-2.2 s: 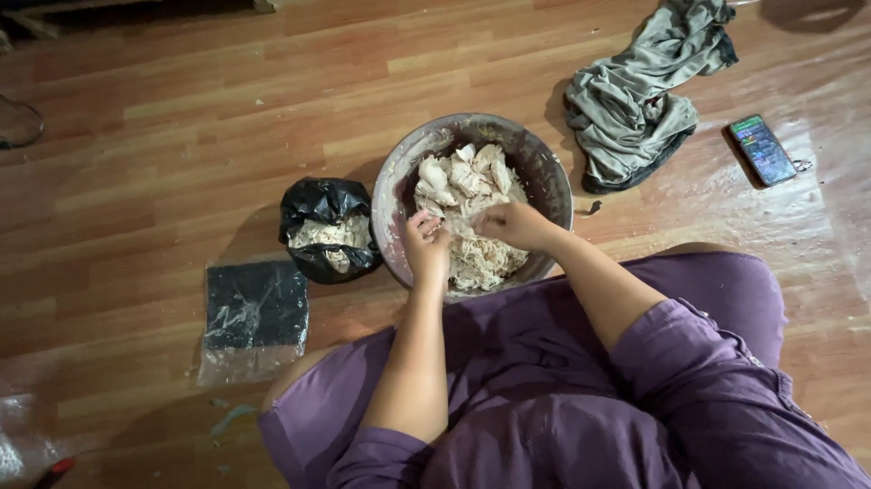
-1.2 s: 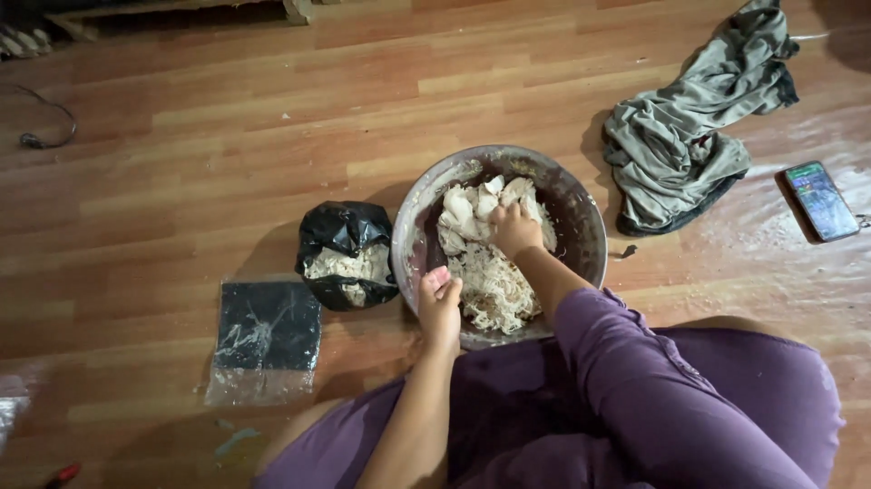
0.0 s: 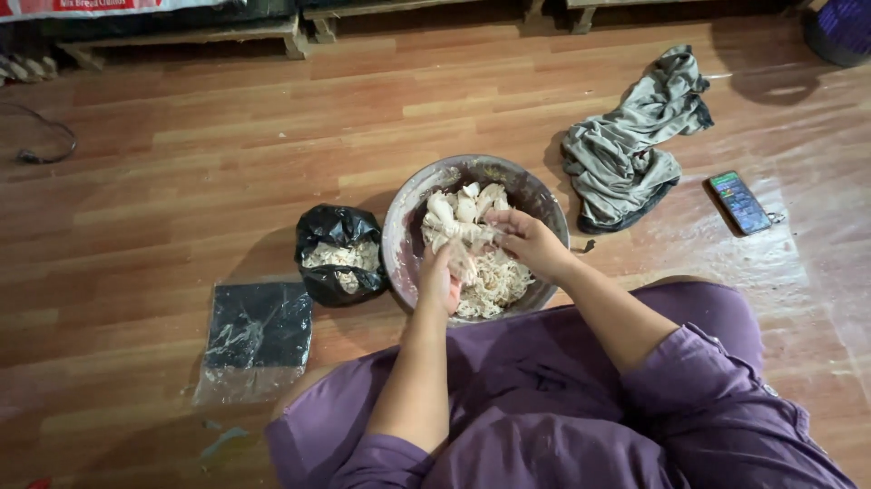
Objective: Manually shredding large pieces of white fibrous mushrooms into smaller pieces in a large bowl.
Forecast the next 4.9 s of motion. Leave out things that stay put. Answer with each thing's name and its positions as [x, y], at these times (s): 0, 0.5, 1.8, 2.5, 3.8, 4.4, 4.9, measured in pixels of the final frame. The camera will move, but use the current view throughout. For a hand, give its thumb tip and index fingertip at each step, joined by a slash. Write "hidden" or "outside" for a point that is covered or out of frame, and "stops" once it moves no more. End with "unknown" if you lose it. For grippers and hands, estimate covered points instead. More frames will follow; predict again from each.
large white fibrous mushroom piece: [467, 240] [470, 250] [450, 253] [459, 254] [442, 252] [461, 252] [454, 250]
left hand: [450, 239]/[441, 238] [475, 246]/[461, 245] [440, 233]/[416, 236] [441, 231]/[429, 238] [428, 229]/[418, 235] [454, 235]/[448, 238] [440, 231]/[435, 234]
right hand: [500, 241]/[488, 219] [493, 252]/[491, 238] [486, 258]/[494, 261] [497, 269]/[496, 259] [488, 244]/[494, 248] [475, 254]/[472, 238] [493, 226]/[484, 232]

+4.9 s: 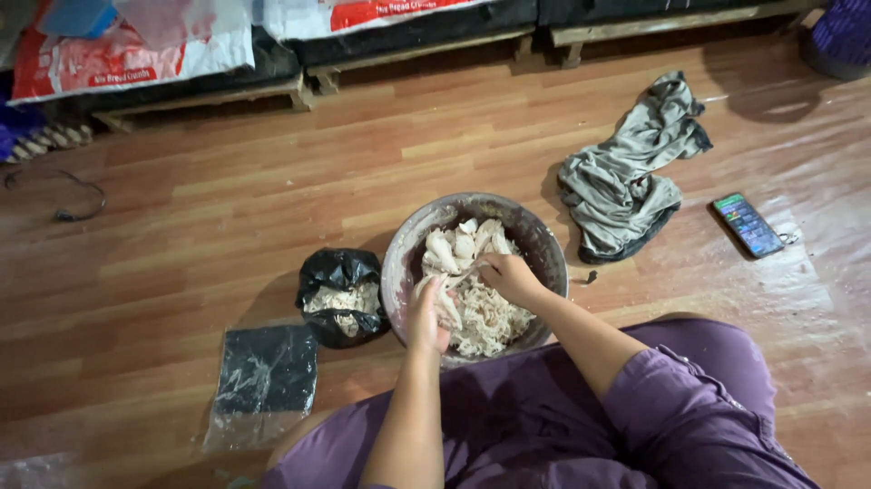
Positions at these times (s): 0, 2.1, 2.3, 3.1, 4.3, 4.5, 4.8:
large white fibrous mushroom piece: [444, 295] [449, 304] [460, 302] [462, 281] [448, 290] stops
left hand: [434, 274]/[430, 276] [446, 294]/[436, 293] [460, 294]/[455, 289] [456, 298]/[452, 287] [444, 281]/[431, 283] [449, 283]/[436, 279] [457, 279]/[438, 279]

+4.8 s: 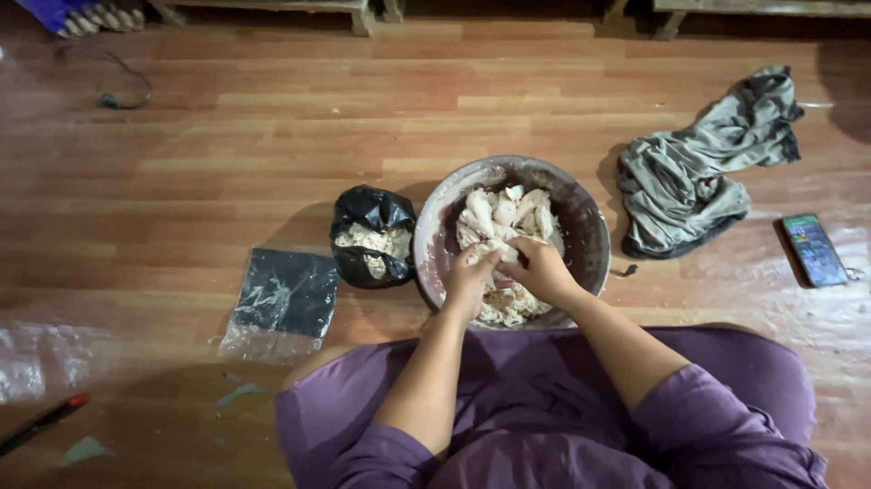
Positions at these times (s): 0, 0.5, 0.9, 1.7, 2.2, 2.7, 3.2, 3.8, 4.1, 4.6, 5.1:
large white fibrous mushroom piece: [495, 254] [476, 258] [495, 250] [493, 251] [491, 249] [499, 248] [502, 250] [496, 251] [500, 251] [503, 255] [508, 250]
left hand: [504, 248]/[482, 245] [476, 240]/[470, 241] [508, 257]/[490, 240] [499, 250]/[476, 244] [489, 248]/[468, 243] [508, 253]/[497, 246] [507, 261]/[493, 247] [505, 254]/[496, 240] [501, 259]/[491, 245] [511, 266]/[495, 250] [507, 259]/[502, 249]
right hand: [503, 270]/[506, 250] [530, 239]/[535, 226] [514, 258]/[517, 247] [510, 268]/[510, 240] [523, 254]/[523, 245] [515, 266]/[521, 248] [522, 256]/[522, 247] [538, 249]/[533, 243] [545, 242]/[542, 233] [529, 258]/[527, 256] [520, 260]/[521, 260]

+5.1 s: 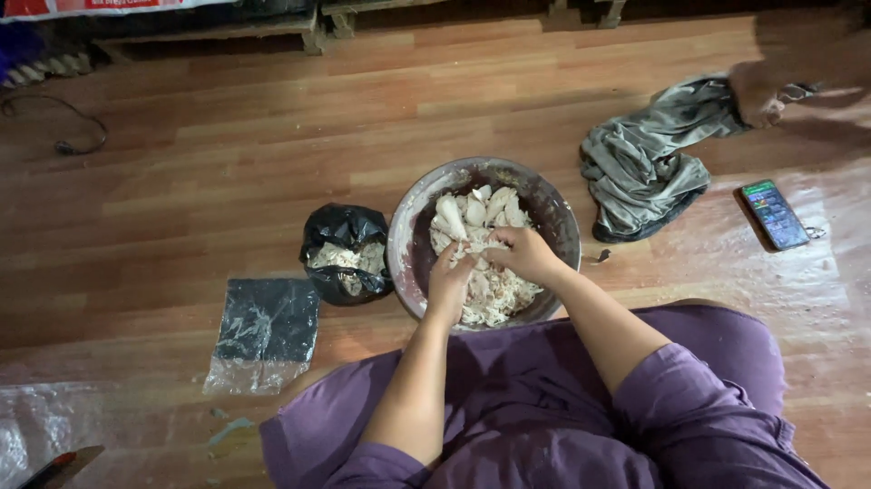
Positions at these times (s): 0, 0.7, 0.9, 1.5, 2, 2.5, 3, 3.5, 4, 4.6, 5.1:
right hand: [486, 255]/[488, 255] [488, 252]/[497, 252] [501, 242]/[497, 242] [493, 254]/[498, 256] [489, 255]/[495, 247] [501, 241]/[496, 236] [487, 253]/[485, 242] [501, 246]/[497, 234] [489, 258]/[481, 243] [490, 248]/[487, 237] [500, 241]/[496, 228]

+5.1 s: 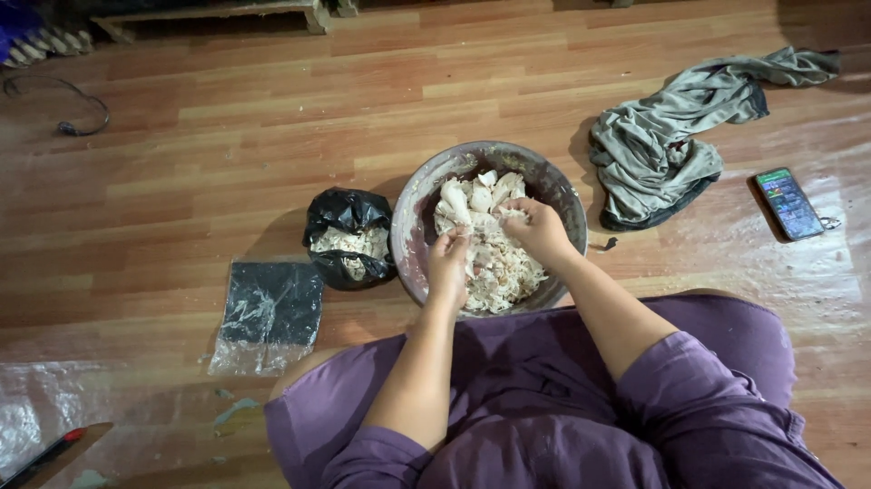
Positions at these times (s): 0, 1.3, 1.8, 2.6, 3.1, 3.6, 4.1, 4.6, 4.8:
left hand: [467, 237]/[467, 231] [477, 240]/[470, 223] [479, 248]/[474, 240] [474, 249]/[475, 241] [474, 237]/[459, 225] [465, 243]/[453, 226] [471, 242]/[463, 233] [474, 239]/[445, 229] [464, 241]/[437, 231]
right hand: [506, 227]/[502, 213] [487, 243]/[485, 225] [490, 241]/[492, 229] [483, 248]/[491, 230] [488, 235]/[487, 228] [498, 221]/[497, 216] [492, 237]/[492, 229] [493, 236]/[490, 225] [503, 224]/[503, 219]

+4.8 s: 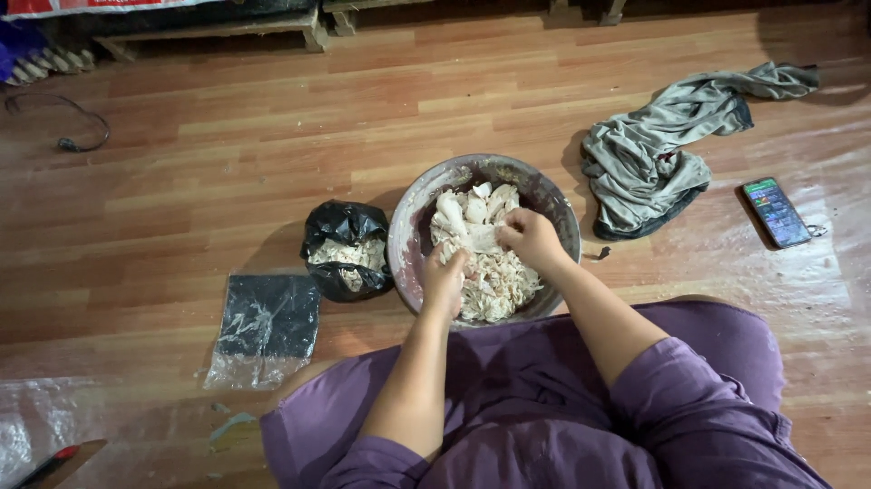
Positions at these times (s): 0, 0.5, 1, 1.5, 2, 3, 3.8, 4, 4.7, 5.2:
left hand: [461, 254]/[435, 245] [472, 259]/[450, 245] [475, 250]/[447, 246] [469, 252]/[455, 241] [469, 251]/[457, 244] [485, 251]/[477, 241] [471, 248]/[445, 244] [468, 250]/[443, 247] [472, 256]/[461, 246] [472, 260]/[456, 244]
right hand: [499, 237]/[498, 232] [488, 252]/[483, 239] [488, 250]/[484, 242] [504, 237]/[499, 228] [504, 246]/[499, 238] [501, 250]/[503, 240] [502, 246]/[498, 237] [493, 256]/[493, 248] stops

